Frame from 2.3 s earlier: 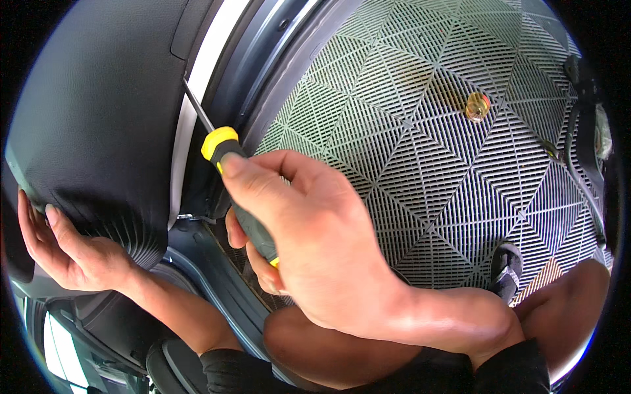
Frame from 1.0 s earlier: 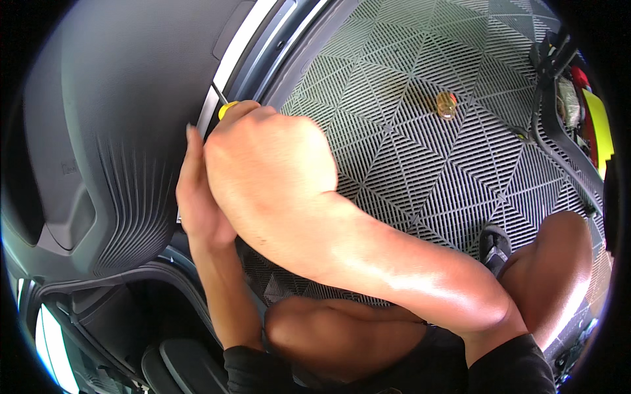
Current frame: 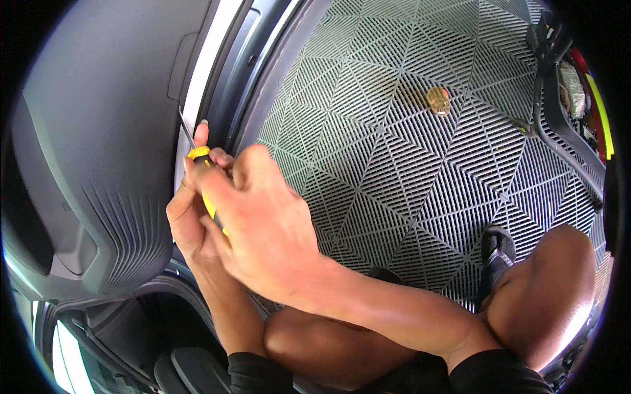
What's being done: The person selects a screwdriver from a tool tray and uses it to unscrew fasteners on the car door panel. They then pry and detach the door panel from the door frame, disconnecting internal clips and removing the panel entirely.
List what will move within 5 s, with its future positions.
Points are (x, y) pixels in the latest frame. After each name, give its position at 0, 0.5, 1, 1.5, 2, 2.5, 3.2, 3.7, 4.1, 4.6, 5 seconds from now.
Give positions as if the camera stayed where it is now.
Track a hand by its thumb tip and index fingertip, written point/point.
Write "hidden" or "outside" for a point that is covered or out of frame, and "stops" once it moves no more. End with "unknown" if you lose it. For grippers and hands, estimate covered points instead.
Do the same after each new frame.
yellow and black screwdriver: (204, 165) (209, 171) (201, 170) (215, 169) (215, 161) (204, 167) (210, 164) (213, 159) (217, 168) (223, 162) (213, 141)
left hand: (183, 171)/(203, 130) (164, 168)/(213, 124) (190, 172)/(195, 122) (167, 166)/(197, 126) (192, 156)/(212, 121) (163, 158)/(201, 128) (182, 169)/(211, 138) (165, 178)/(218, 127) (190, 165)/(202, 127) (200, 167)/(209, 119) (176, 122)/(181, 105)
right hand: (204, 211)/(205, 157) (203, 204)/(229, 172) (254, 136)/(229, 174) (217, 191)/(243, 136) (232, 196)/(253, 148) (237, 224)/(210, 213) (218, 232)/(179, 174) (228, 208)/(219, 164) (256, 158)/(240, 184) (240, 182)/(253, 143) (233, 197)/(224, 137)

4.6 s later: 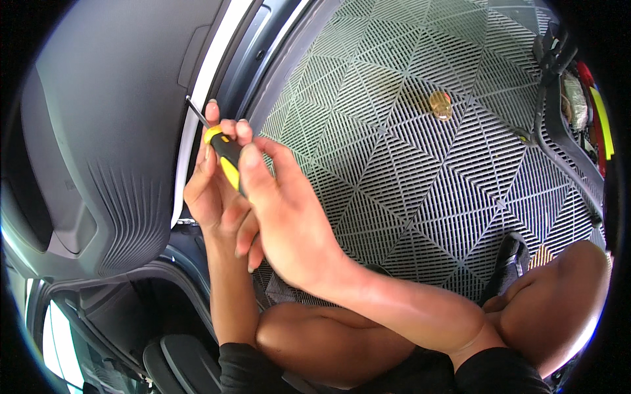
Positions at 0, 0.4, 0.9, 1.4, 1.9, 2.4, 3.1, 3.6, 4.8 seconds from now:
yellow and black screwdriver: (225, 150) (216, 129) (208, 147) (200, 148) (207, 131) (210, 140) (213, 150) (229, 153) (321, 199)
left hand: (202, 154)/(214, 109) (182, 111)/(188, 95) (188, 102)/(196, 92) (184, 100)/(190, 90) (193, 106)/(199, 97) (187, 107)/(192, 96) (185, 105)/(189, 96) (187, 106)/(193, 94) (434, 101)/(425, 100)
right hand: (238, 168)/(254, 133) (231, 182)/(226, 125) (211, 191)/(209, 142) (215, 188)/(214, 151) (222, 166)/(228, 131) (211, 172)/(198, 114) (215, 132)/(220, 151) (195, 130)/(196, 114) (265, 135)/(292, 157)

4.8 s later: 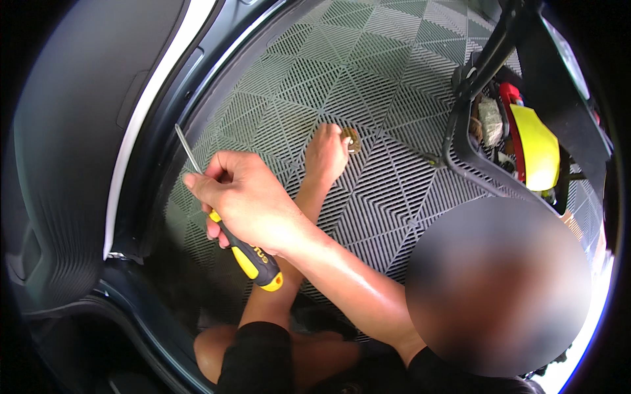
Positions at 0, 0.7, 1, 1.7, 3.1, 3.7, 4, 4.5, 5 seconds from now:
yellow and black screwdriver: (229, 232) (196, 258) (137, 273) (128, 265) (112, 275) (117, 289) (118, 287) stops
left hand: (344, 137)/(336, 137) (156, 213)/(176, 212) (105, 233)/(115, 219) (101, 236)/(110, 218) (120, 297)/(143, 296) (121, 302)/(136, 301) (116, 307)/(143, 294) (129, 305)/(137, 303) (136, 303)/(124, 306)
right hand: (184, 178)/(205, 196) (170, 238)/(178, 250) (134, 278)/(145, 288) (131, 274)/(138, 272) (120, 300)/(126, 261) (115, 285)/(133, 296) (124, 293)/(133, 297) (117, 286)/(136, 292) (122, 279)/(131, 278)

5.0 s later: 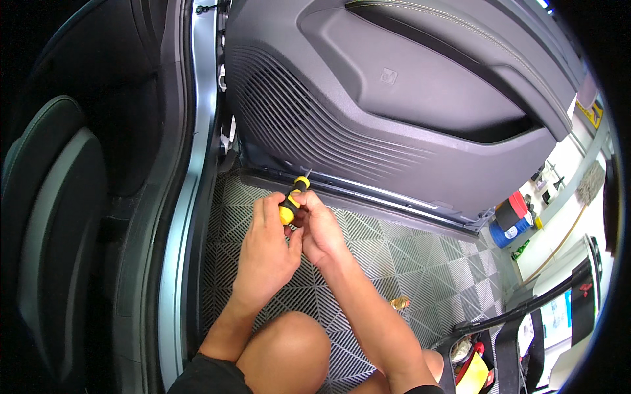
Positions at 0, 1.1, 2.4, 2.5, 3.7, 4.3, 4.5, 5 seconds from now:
yellow and black screwdriver: (297, 191) (300, 188) (305, 202) (301, 202) (308, 206) (308, 202) (312, 202) (315, 206)
left hand: (300, 221)/(278, 200) (288, 205)/(281, 225) (267, 181)/(279, 206) (281, 176)/(292, 190) (312, 161)/(320, 163) (305, 162)/(312, 169) (310, 159)/(319, 166) (314, 161)/(323, 171)
right hand: (298, 193)/(290, 198) (300, 182)/(293, 192) (303, 189)/(298, 197) (300, 188)/(296, 196) (311, 179)/(306, 180) (315, 170)/(304, 175) (312, 167)/(309, 169) (319, 171)/(315, 169)

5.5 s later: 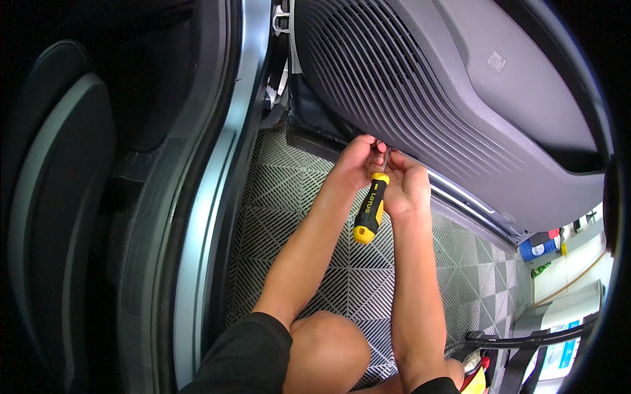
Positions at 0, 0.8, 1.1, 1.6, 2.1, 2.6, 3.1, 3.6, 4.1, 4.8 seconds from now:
yellow and black screwdriver: (376, 191) (366, 191) (369, 189) (366, 184) (378, 195) (372, 192) (371, 193) (375, 199) (401, 252) (486, 346)
left hand: (378, 138)/(379, 144) (378, 138)/(389, 142) (358, 140)/(369, 145) (373, 190)/(375, 198) (358, 157)/(364, 163) (386, 131)/(397, 143) (386, 132)/(396, 144) (387, 135)/(396, 143) (400, 180)/(403, 186) (430, 297)/(427, 294)
right hand: (390, 149)/(388, 145) (383, 145)/(378, 142) (375, 142)/(376, 140) (389, 156)/(367, 159) (381, 156)/(376, 163) (385, 155)/(375, 154) (386, 153)/(380, 149) (381, 151)/(380, 150) (391, 213)/(388, 221) (483, 324)/(482, 331)

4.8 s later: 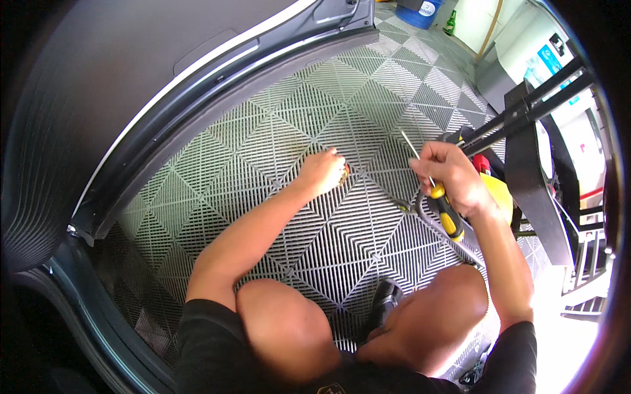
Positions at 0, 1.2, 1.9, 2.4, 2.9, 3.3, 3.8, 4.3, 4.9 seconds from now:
yellow and black screwdriver: (442, 201) hidden hidden (328, 245) stops
small black plastic cover: (204, 52) (204, 52) (204, 52) (204, 52) (202, 51) (200, 70) (255, 92) (246, 144) (253, 154)
left hand: (342, 169)/(336, 170) (181, 83)/(187, 76) (194, 60)/(205, 71) (185, 65)/(198, 64) (192, 64)/(208, 55) (202, 75)/(200, 57) (237, 98)/(234, 82) (225, 141)/(237, 132) (236, 156)/(250, 148)
right hand: (413, 162)/(424, 170) (300, 234)/(298, 228) (316, 238)/(313, 232) (266, 83)/(271, 76) (235, 40)/(230, 45) (236, 58)/(226, 45) (266, 99)/(261, 78) (268, 141)/(265, 111) (203, 103)/(201, 62)

